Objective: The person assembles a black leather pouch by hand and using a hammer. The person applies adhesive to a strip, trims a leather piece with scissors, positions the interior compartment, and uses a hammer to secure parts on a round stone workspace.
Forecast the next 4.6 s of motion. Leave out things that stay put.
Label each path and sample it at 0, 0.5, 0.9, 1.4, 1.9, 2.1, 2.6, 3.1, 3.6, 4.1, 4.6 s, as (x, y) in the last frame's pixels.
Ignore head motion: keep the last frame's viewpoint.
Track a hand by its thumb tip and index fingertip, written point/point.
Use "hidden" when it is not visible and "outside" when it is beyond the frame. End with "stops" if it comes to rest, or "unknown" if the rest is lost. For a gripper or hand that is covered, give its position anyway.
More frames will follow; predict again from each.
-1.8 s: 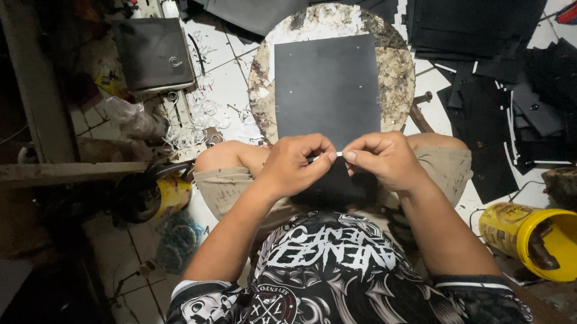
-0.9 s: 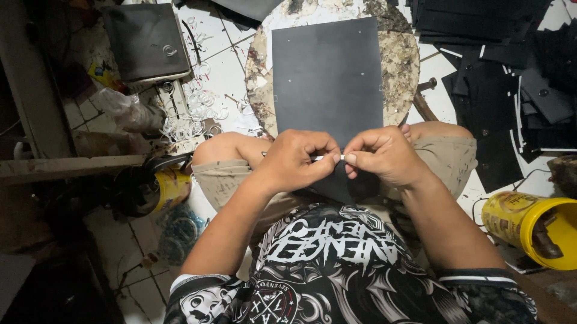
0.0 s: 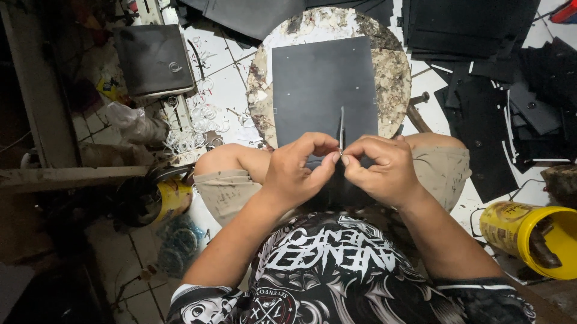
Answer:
small black leather pocket piece: (342, 148) (337, 152) (325, 160) (354, 157) (333, 171) (328, 175) (326, 166) (319, 135) (322, 134) (327, 148) (335, 167)
white tape backing strip: hidden hidden (311, 132) (312, 136) (314, 140) (320, 149) (327, 145) (325, 127) (330, 130) (323, 131) hidden
left hand: (337, 154)/(336, 148) (335, 149)/(323, 154) (286, 127)/(285, 125) (256, 128)/(243, 107) (311, 144)/(314, 135) (317, 152)/(319, 144) (325, 148)/(317, 138) (330, 150)/(332, 145) (329, 147)/(332, 146) (326, 146)/(327, 145) (226, 113)/(205, 89)
right hand: (343, 153)/(341, 160) (345, 154)/(343, 158) (362, 155)/(360, 157) (378, 158)/(379, 159) (406, 138)/(378, 130) (362, 160)/(355, 142) (343, 158)/(337, 158) (340, 155)/(333, 154) (344, 156)/(338, 156) (345, 157)/(337, 156) (353, 163)/(346, 162)

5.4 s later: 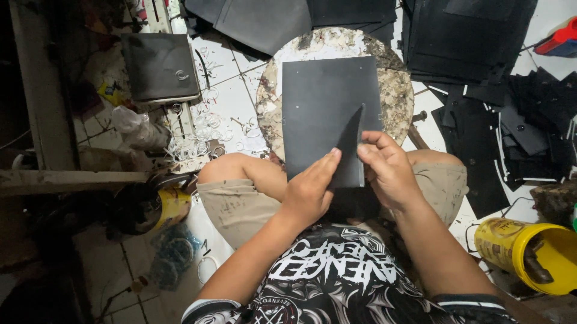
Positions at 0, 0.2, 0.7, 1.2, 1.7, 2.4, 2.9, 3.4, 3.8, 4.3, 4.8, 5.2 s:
small black leather pocket piece: (350, 148) (344, 157) (339, 153) (347, 142) (332, 138) stops
left hand: (327, 181)/(341, 153) (320, 168)/(322, 151) (311, 154)/(313, 149) (275, 122)/(268, 117) (300, 135)/(295, 131) (302, 134)/(297, 130) (302, 136)/(299, 132) (303, 141)/(303, 124) (302, 142)/(302, 123) (305, 147)/(302, 124) (307, 154)/(303, 125) (308, 154)/(303, 126)
right hand: (363, 148)/(361, 136) (389, 131)/(376, 128) (374, 145)/(371, 141) (380, 138)/(379, 137) (364, 134)/(367, 129) (360, 134)/(365, 130) (361, 135)/(365, 132) (359, 135)/(364, 131) (360, 136)/(363, 133) (367, 137)/(368, 129) (356, 145)/(362, 127) (355, 145)/(362, 128)

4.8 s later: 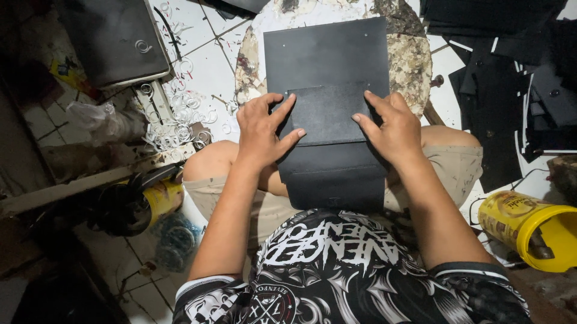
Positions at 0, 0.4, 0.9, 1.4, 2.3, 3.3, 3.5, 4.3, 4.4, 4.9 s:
hammer with wooden handle: (430, 103) (430, 103) (430, 103) (430, 103) (430, 103) (430, 103) (430, 103) (430, 103) (430, 103) (417, 93)
left hand: (301, 133)/(294, 99) (302, 133)/(294, 99) (301, 134)/(294, 99) (287, 122)/(292, 99) (296, 129)/(292, 98) (297, 130)/(297, 101) (294, 133)/(303, 105) (332, 143)/(310, 108) (338, 151)/(312, 102) (336, 159)/(321, 105)
right hand: (360, 117)/(367, 95) (359, 118)/(367, 97) (359, 120)/(367, 96) (365, 124)/(365, 97) (370, 123)/(366, 95) (365, 118)/(364, 96) (361, 119)/(363, 98) (379, 87)/(382, 83) (436, 68)/(438, 65) (411, 102)/(420, 97)

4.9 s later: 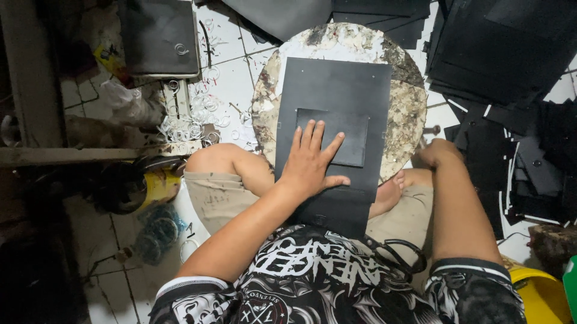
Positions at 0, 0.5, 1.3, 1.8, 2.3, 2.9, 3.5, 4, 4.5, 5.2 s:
small black leather pocket piece: (334, 138) (334, 138) (334, 138) (334, 138) (334, 138) (334, 138) (334, 138) (334, 138) (334, 138) (349, 139)
large black leather panel: (331, 144) (331, 144) (331, 144) (331, 144) (331, 144) (331, 144) (331, 144) (331, 144) (340, 152) (347, 151)
hammer with wooden handle: (427, 144) (470, 129) (365, 118) (347, 119) (326, 120) (328, 116) (399, 126) (460, 133) (435, 149) (446, 161)
left hand: (346, 185)/(342, 134) (349, 170)/(348, 136) (354, 170)/(351, 136) (349, 172)/(342, 150) (338, 172)/(334, 147) (337, 174)/(338, 142) (354, 173)/(351, 139) (273, 180)/(256, 163) (299, 212)/(298, 205) (301, 209)/(301, 199)
right hand: (421, 151)/(429, 149) (453, 141)/(446, 152) (362, 137)/(377, 135) (348, 135)/(364, 134) (325, 136)/(347, 137) (325, 131)/(346, 131) (392, 144)/(406, 149) (455, 145)/(470, 147) (434, 160)/(445, 157) (365, 167)/(369, 154)

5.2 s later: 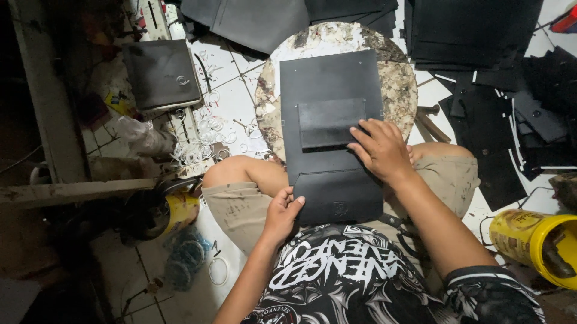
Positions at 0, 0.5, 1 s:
small black leather pocket piece: (332, 123) (332, 124) (320, 124)
large black leather panel: (333, 135) (333, 135) (315, 139)
left hand: (302, 198)/(301, 190) (306, 200)/(304, 190) (253, 191)/(256, 191)
right hand: (351, 144)/(352, 131) (348, 144)/(352, 130) (355, 86)/(365, 63)

